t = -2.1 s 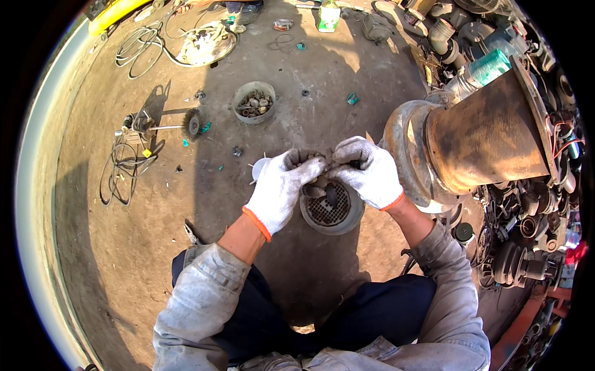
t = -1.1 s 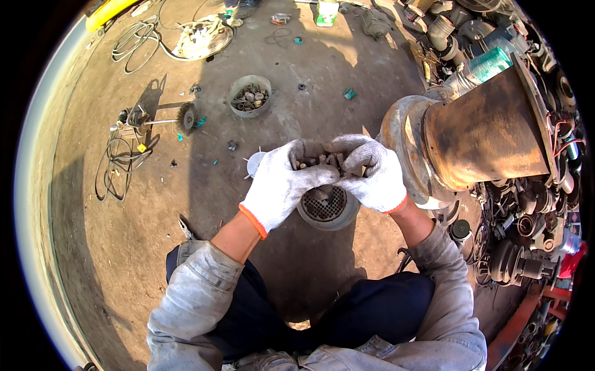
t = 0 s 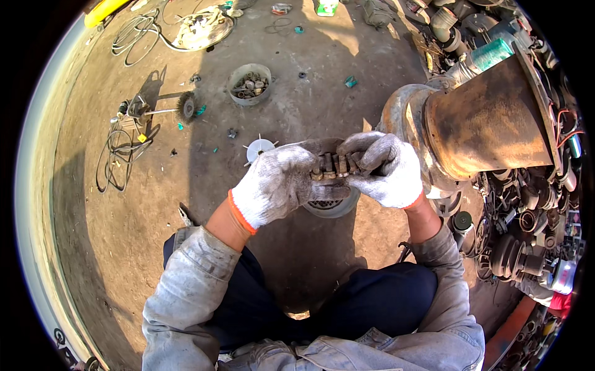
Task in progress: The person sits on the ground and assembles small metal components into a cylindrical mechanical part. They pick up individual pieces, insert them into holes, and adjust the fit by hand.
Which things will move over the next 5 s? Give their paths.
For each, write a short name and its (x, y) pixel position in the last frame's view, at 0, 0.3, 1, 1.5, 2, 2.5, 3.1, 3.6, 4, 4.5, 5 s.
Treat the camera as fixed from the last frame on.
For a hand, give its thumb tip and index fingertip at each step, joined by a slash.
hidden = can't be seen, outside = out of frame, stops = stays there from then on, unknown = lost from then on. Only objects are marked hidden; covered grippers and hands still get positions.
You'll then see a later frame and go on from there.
handful of rusty bolts: (338, 166) (338, 165) (339, 165) (343, 165) (344, 166) (342, 168) (339, 171) (338, 172) (336, 172) (370, 154) (384, 200)
left hand: (311, 155)/(339, 146) (314, 156)/(343, 144) (316, 157)/(343, 142) (305, 134)/(339, 141) (305, 130)/(341, 143) (304, 128)/(340, 144) (316, 130)/(355, 148) (315, 130)/(354, 151) (313, 126)/(355, 149) (307, 174)/(307, 169) (303, 177)/(303, 172)
right hand: (349, 182)/(371, 164) (348, 182)/(370, 167) (348, 180)/(371, 165) (358, 181)/(380, 163) (357, 183)/(379, 164) (356, 184)/(376, 169) (344, 188)/(363, 177) (341, 189)/(358, 178) (340, 189)/(357, 180) (365, 167)/(382, 154) (374, 209)/(390, 202)

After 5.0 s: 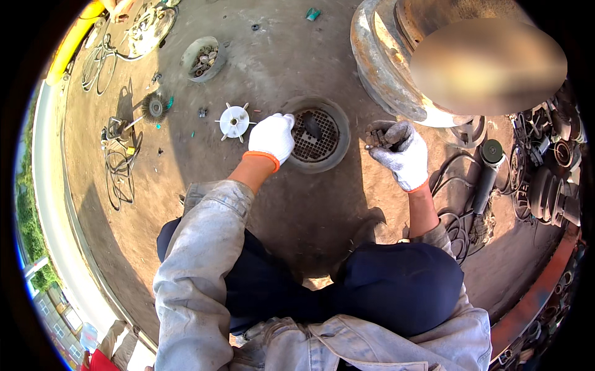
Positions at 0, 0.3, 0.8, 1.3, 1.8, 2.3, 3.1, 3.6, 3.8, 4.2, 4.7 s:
handful of rusty bolts: (379, 138) (379, 159) (368, 150) (366, 147) (369, 146) (370, 147) (367, 148) (373, 140) (373, 148) stops
small bunch of rusty bolts: hidden hidden (325, 150) (336, 157) (345, 159) (338, 162) (304, 149) (335, 145) (336, 142) (340, 145) (341, 145)
left hand: (285, 132)/(286, 126) (302, 131)/(297, 124) (327, 138)/(332, 134) (338, 128)/(339, 147) (348, 134)/(349, 150) (344, 138)/(345, 151) (318, 135)/(320, 124) (350, 150)/(343, 138) (356, 152)/(342, 136) (360, 167)/(348, 145) (365, 168)/(350, 145)
right hand: (368, 152)/(388, 139) (372, 170)/(390, 159) (361, 160)/(378, 152) (357, 158)/(376, 151) (360, 155)/(379, 151) (360, 155)/(378, 150) (359, 156)/(378, 150) (363, 147)/(383, 145) (363, 157)/(384, 154) (367, 161)/(388, 159) (368, 163)/(389, 160)

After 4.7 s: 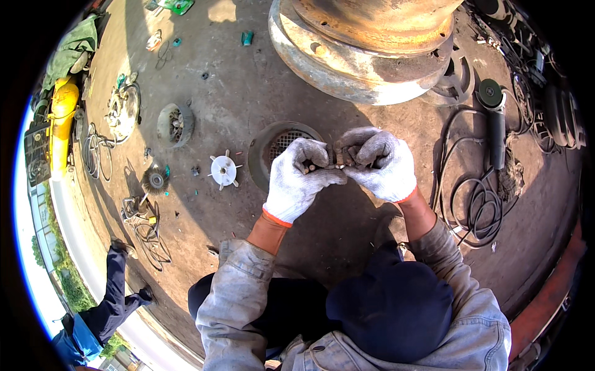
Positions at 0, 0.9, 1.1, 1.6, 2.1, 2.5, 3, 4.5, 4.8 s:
handful of rusty bolts: (347, 156) (309, 167) (300, 173) (298, 183) (304, 184) (302, 187) (302, 189) (300, 195) (299, 195)
small bunch of rusty bolts: (311, 166) (272, 191) (266, 192) (264, 196) (265, 197) (266, 199) (266, 200) (278, 205) (278, 204)
left hand: (344, 179)/(320, 163) (242, 171)/(278, 165) (230, 174)/(269, 162) (234, 182)/(265, 164) (228, 182)/(265, 165) (227, 182)/(267, 166) (226, 182)/(267, 165) (242, 181)/(282, 169) (244, 180)/(284, 170)
right hand: (344, 174)/(364, 163) (308, 182)/(325, 165) (300, 189)/(316, 171) (299, 198)/(315, 182) (307, 199)/(320, 182) (302, 202)/(320, 187) (306, 204)/(319, 189) (305, 208)/(316, 193) (304, 209)/(315, 193)

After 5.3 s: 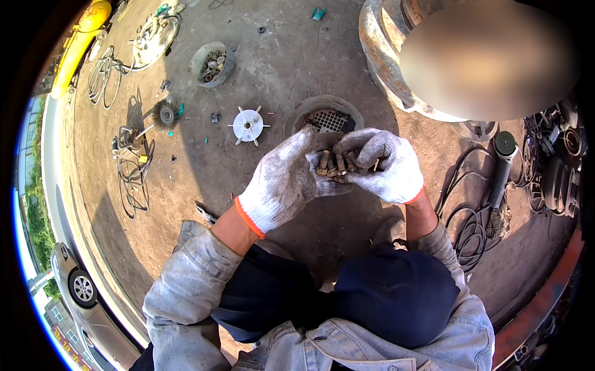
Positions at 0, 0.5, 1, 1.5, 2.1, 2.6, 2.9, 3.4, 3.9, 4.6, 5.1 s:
handful of rusty bolts: (349, 162) (348, 163) (351, 165) (351, 160) (358, 157) (361, 156) (365, 155) (366, 152) (365, 150) (357, 150) (362, 148)
small bunch of rusty bolts: (326, 164) (327, 165) (331, 168) (327, 161) (328, 160) (333, 167) (334, 166) (330, 155) (324, 148) (319, 142) (317, 139)
left hand: (304, 126)/(338, 134) (303, 125)/(341, 134) (307, 137)/(343, 131) (321, 151)/(341, 135) (324, 157)/(343, 134) (336, 165)/(341, 134) (334, 166)/(344, 136) (328, 154)/(335, 132) (326, 149)/(332, 128) (318, 145)/(322, 123) (315, 138)/(315, 120)
right hand: (347, 178)/(366, 166) (347, 179)/(367, 166) (349, 181)/(367, 168) (345, 176)/(369, 167) (351, 173)/(377, 159) (354, 172)/(380, 156) (359, 172)/(384, 157) (361, 166)/(384, 153) (357, 163)/(378, 151) (351, 160)/(369, 151) (356, 160)/(373, 150)

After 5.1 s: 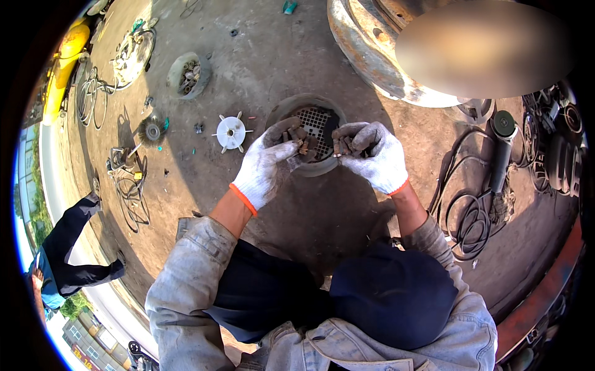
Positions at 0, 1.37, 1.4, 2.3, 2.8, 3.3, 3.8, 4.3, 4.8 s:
handful of rusty bolts: (345, 146) (325, 144) (323, 144) (328, 143) (338, 140) (362, 136) (360, 143) (378, 142) (410, 125)
small bunch of rusty bolts: (297, 141) (305, 148) (304, 148) (303, 150) (308, 150) (291, 143) hidden hidden hidden
left hand: (295, 141)/(295, 121) (297, 143)/(298, 129) (296, 143)/(298, 130) (293, 137)/(304, 128) (299, 141)/(305, 128) (300, 152)/(295, 124) (287, 138)/(288, 128) (336, 137)/(335, 128) (392, 112)/(397, 106)
right hand: (339, 159)/(357, 146) (320, 151)/(335, 138) (320, 152)/(334, 138) (328, 147)/(339, 137) (334, 147)/(344, 139) (354, 142)/(365, 134) (353, 150)/(367, 142) (369, 154)/(388, 141) (403, 140)/(420, 127)

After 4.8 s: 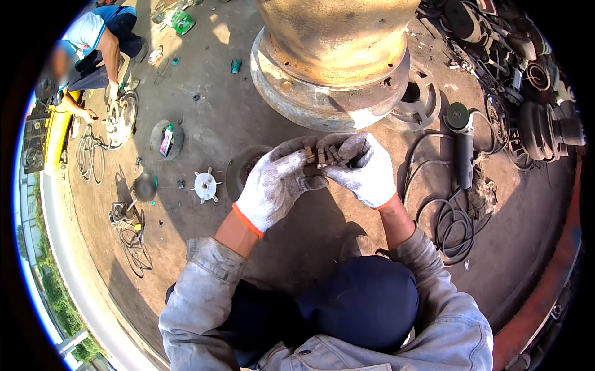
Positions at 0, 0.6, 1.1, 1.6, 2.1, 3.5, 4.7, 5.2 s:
handful of rusty bolts: (328, 155) (324, 127) (351, 115) (356, 117) (340, 131) (296, 110) (303, 106) (303, 104)
left hand: (302, 151)/(315, 141) (302, 129)/(314, 115) (329, 121)/(335, 109) (344, 118)/(350, 111) (289, 82)/(284, 75) (288, 78)/(278, 57) (295, 74)/(278, 47) (292, 76)/(281, 47)
right hand: (323, 171)/(340, 154) (324, 149)/(342, 127) (348, 125)/(367, 117) (357, 126)/(359, 103) (352, 122)/(332, 119) (305, 99)/(295, 87) (308, 91)/(302, 86) (309, 90)/(303, 86)

